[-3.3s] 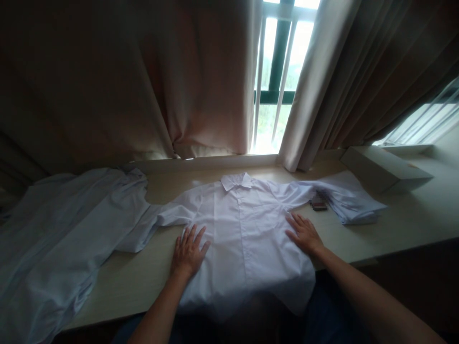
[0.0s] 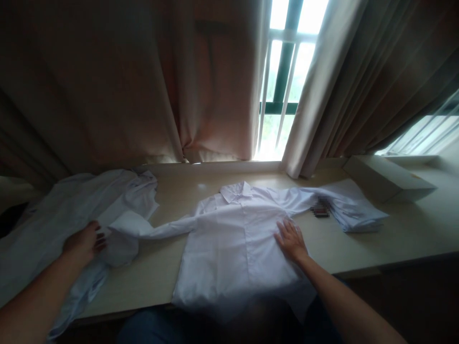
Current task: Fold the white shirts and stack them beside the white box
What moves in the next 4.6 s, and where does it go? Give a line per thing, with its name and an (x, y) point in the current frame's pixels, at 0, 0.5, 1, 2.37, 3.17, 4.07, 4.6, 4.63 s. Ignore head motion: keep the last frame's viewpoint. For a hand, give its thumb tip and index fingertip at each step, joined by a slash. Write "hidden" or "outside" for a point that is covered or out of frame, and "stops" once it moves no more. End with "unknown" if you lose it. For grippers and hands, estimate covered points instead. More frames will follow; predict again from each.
white long-sleeved collared shirt: hidden (246, 244) (245, 239) (243, 235) (244, 240) (247, 244) stops

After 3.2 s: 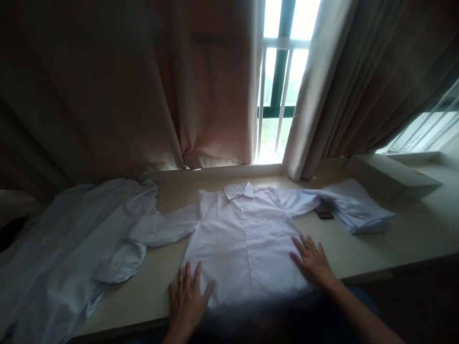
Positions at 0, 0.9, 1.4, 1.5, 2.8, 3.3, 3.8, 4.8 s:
right hand: (291, 254)/(293, 238) (283, 241)/(285, 228) stops

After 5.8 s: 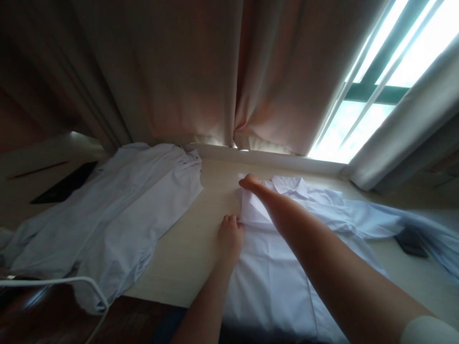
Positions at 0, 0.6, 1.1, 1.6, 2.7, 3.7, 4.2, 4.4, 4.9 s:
white long-sleeved collared shirt: (294, 248) (294, 251) (290, 249) (287, 249) (297, 254) (290, 241) (292, 250) (292, 252) (294, 260)
left hand: (237, 222)/(237, 221) (232, 217)/(232, 217) (232, 215)/(227, 216) (229, 216)/(223, 216) (237, 217)/(235, 211) (230, 218)/(231, 217) (230, 216)/(230, 213) (232, 216)/(230, 212) (261, 233)/(255, 217)
right hand: (240, 182)/(246, 183) (317, 193)/(317, 189) (342, 220)/(346, 226) (343, 216)/(343, 223) (359, 223)/(361, 223) (255, 179)/(256, 179) (288, 220)/(285, 204) (313, 265)/(309, 243) (358, 282)/(355, 260)

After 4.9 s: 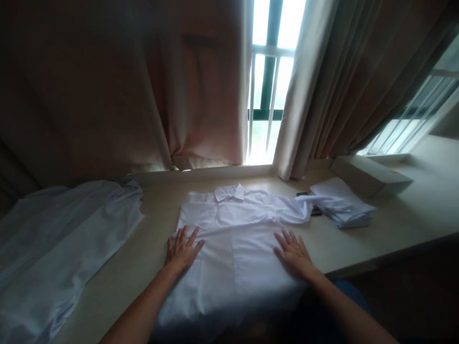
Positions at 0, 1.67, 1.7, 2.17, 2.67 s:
white long-sleeved collared shirt: (232, 251) (233, 246) (233, 246) (236, 242) (236, 241)
left hand: (204, 240)/(199, 228) (213, 231)/(207, 220) (217, 228)/(212, 217) (286, 221)/(280, 209) (286, 222)/(278, 211)
right hand: (276, 248)/(276, 233) (384, 194)/(387, 194) (384, 196)/(387, 195) (384, 206)/(390, 203) (388, 213)/(389, 212)

